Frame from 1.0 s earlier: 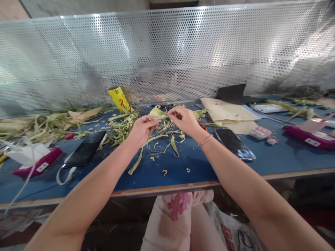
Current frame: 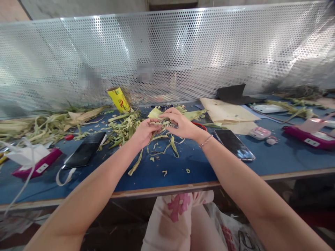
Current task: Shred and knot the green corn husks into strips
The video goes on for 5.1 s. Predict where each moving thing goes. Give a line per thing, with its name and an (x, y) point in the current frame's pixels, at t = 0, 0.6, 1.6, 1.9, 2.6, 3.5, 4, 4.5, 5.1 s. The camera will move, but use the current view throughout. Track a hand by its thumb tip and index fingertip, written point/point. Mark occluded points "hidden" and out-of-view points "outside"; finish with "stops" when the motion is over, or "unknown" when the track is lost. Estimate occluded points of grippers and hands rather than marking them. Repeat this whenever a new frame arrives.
left hand: (163, 127)/(158, 122) (165, 133)/(161, 125) (163, 130)/(160, 124) (164, 131)/(160, 125) (159, 120)/(149, 118) (162, 122)/(158, 120) (162, 123)/(158, 120) (162, 122)/(160, 119) (161, 121)/(160, 116)
right hand: (167, 127)/(159, 119) (163, 136)/(159, 130) (163, 133)/(159, 128) (163, 134)/(159, 131) (170, 112)/(168, 119) (161, 121)/(162, 127) (163, 122)/(164, 126) (163, 122)/(166, 125) (163, 119)/(165, 122)

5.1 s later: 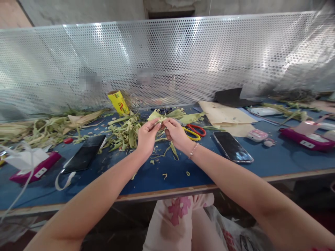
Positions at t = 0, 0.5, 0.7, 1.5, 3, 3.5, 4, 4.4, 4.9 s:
left hand: (161, 124)/(160, 119) (158, 121)/(161, 121) (158, 121)/(159, 121) (160, 123)/(160, 120) (164, 126)/(160, 124) (164, 126)/(161, 124) (162, 126)/(160, 125) (162, 125)/(160, 125) (159, 125)/(157, 125)
right hand: (163, 122)/(165, 125) (164, 122)/(165, 127) (163, 124)/(164, 128) (163, 124)/(158, 121) (168, 120)/(164, 123) (165, 123)/(161, 125) (162, 125)/(159, 127) (163, 124)/(161, 128) (162, 125)/(162, 117)

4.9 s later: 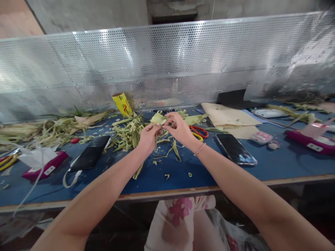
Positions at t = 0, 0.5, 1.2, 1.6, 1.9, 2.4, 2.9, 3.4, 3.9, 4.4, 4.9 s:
right hand: (164, 126)/(165, 118) (171, 117)/(168, 117) (166, 124)/(161, 125) (167, 126)/(161, 125) (168, 128)/(160, 125) (169, 129)/(165, 126) (167, 128)/(168, 130) (169, 122)/(166, 124) (167, 126)/(166, 125) stops

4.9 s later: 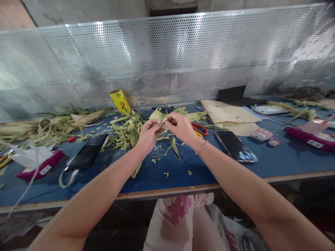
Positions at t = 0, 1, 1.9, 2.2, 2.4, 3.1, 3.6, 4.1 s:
left hand: (163, 125)/(160, 124) (163, 124)/(161, 123) (162, 123)/(157, 122) (163, 124)/(159, 124) (165, 126)/(164, 125) (166, 128)/(165, 125) stops
right hand: (167, 123)/(166, 124) (171, 116)/(169, 117) (165, 124)/(165, 122) (167, 124)/(164, 125) (167, 122)/(164, 125) (169, 121)/(165, 121) (172, 117)/(170, 115) (171, 123)/(164, 123)

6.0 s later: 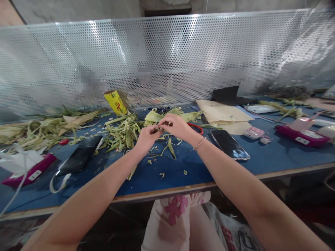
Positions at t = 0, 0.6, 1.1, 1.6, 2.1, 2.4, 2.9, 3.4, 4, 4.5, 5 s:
left hand: (164, 131)/(165, 129) (160, 128)/(161, 125) (158, 127)/(159, 124) (158, 127)/(157, 124) (158, 127)/(158, 125) (159, 128)/(159, 126) (159, 128)/(159, 126) (160, 129)/(159, 126) (158, 126)/(156, 124) (158, 124)/(155, 122) (157, 124)/(154, 122)
right hand: (161, 126)/(159, 127) (163, 122)/(162, 126) (161, 126)/(157, 124) (162, 125)/(157, 125) (163, 126)/(157, 120) (164, 127)/(157, 121) (162, 127)/(158, 124) (160, 125)/(159, 126) (159, 125)/(156, 129) stops

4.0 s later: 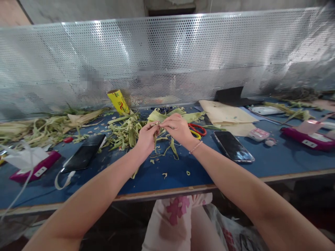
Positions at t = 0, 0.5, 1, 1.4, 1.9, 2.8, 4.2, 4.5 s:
left hand: (162, 126)/(159, 124) (161, 124)/(158, 122) (160, 123)/(157, 122) (159, 123)/(156, 122) (157, 123)/(155, 122) (159, 124)/(157, 120) (161, 126)/(158, 117) (160, 126)/(157, 116)

